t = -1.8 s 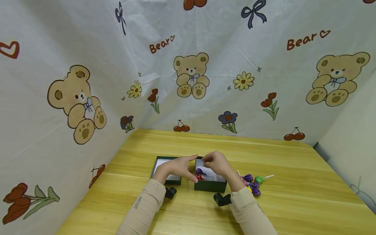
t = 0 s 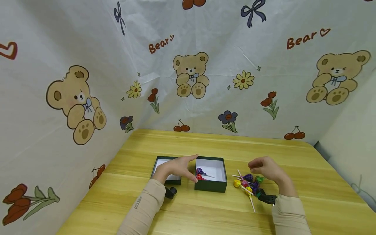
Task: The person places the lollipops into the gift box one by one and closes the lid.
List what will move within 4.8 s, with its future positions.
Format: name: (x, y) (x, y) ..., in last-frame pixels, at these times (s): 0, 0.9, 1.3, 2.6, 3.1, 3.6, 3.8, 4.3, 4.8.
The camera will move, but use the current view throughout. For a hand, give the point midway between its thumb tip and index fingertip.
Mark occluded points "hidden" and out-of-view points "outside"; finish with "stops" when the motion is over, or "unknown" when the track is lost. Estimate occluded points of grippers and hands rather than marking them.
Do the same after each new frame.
green lollipop: (259, 179) (259, 179) (259, 178) (256, 169) (253, 164) (248, 161) (247, 159) (237, 155) (225, 156)
right hand: (253, 169) (263, 177) (262, 179) (260, 171) (256, 165) (251, 160) (249, 158) (241, 154) (228, 156)

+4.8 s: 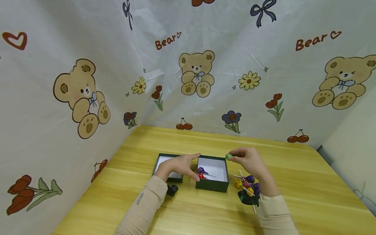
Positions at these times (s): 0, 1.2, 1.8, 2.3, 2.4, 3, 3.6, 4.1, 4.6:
green lollipop: (229, 157) (209, 159) (205, 161) (204, 163) (204, 163) (203, 165) stops
right hand: (232, 157) (212, 160) (208, 162) (206, 164) (206, 164) (205, 165) (205, 166) (205, 165) (209, 159)

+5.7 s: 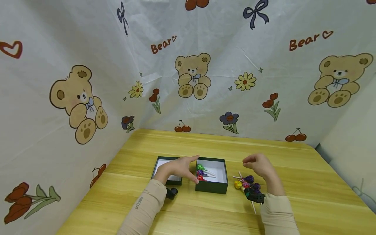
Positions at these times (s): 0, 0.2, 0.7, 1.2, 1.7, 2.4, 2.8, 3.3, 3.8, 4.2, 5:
purple lollipop: (249, 179) (249, 179) (249, 179) (250, 179) (251, 174) (247, 163) (240, 159) (230, 159) (221, 162) (218, 164) (214, 167)
right hand: (247, 164) (249, 168) (252, 174) (252, 177) (255, 173) (251, 162) (244, 158) (234, 158) (224, 161) (221, 164) (217, 167)

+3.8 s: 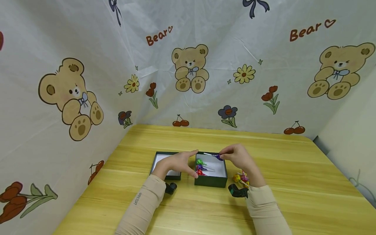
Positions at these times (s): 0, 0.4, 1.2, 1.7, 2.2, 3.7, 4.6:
purple lollipop: (220, 157) (217, 159) (213, 162) (213, 165) (211, 165) (214, 171) (214, 171)
right hand: (223, 156) (220, 159) (216, 162) (215, 163) (213, 164) (238, 172) (236, 179)

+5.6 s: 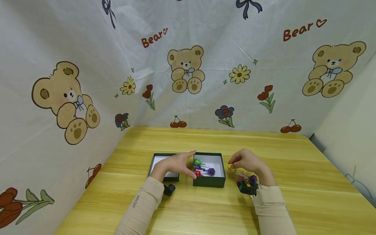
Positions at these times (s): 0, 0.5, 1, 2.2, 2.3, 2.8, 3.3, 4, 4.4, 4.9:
yellow lollipop: (231, 167) (227, 163) (223, 160) (205, 165) (205, 166) (203, 169) stops
right hand: (232, 168) (229, 162) (225, 160) (207, 165) (206, 166) (205, 169) (204, 172) (206, 169) (217, 161) (234, 168)

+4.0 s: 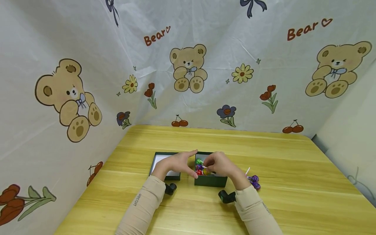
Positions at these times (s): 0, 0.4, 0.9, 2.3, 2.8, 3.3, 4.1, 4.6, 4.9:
pink lollipop: (241, 181) (241, 181) (241, 181) (239, 174) (235, 161) (223, 155) (210, 155) (204, 157) (203, 159)
right hand: (207, 168) (219, 161) (236, 168) (240, 176) (236, 161) (225, 156) (213, 155) (206, 158) (205, 160)

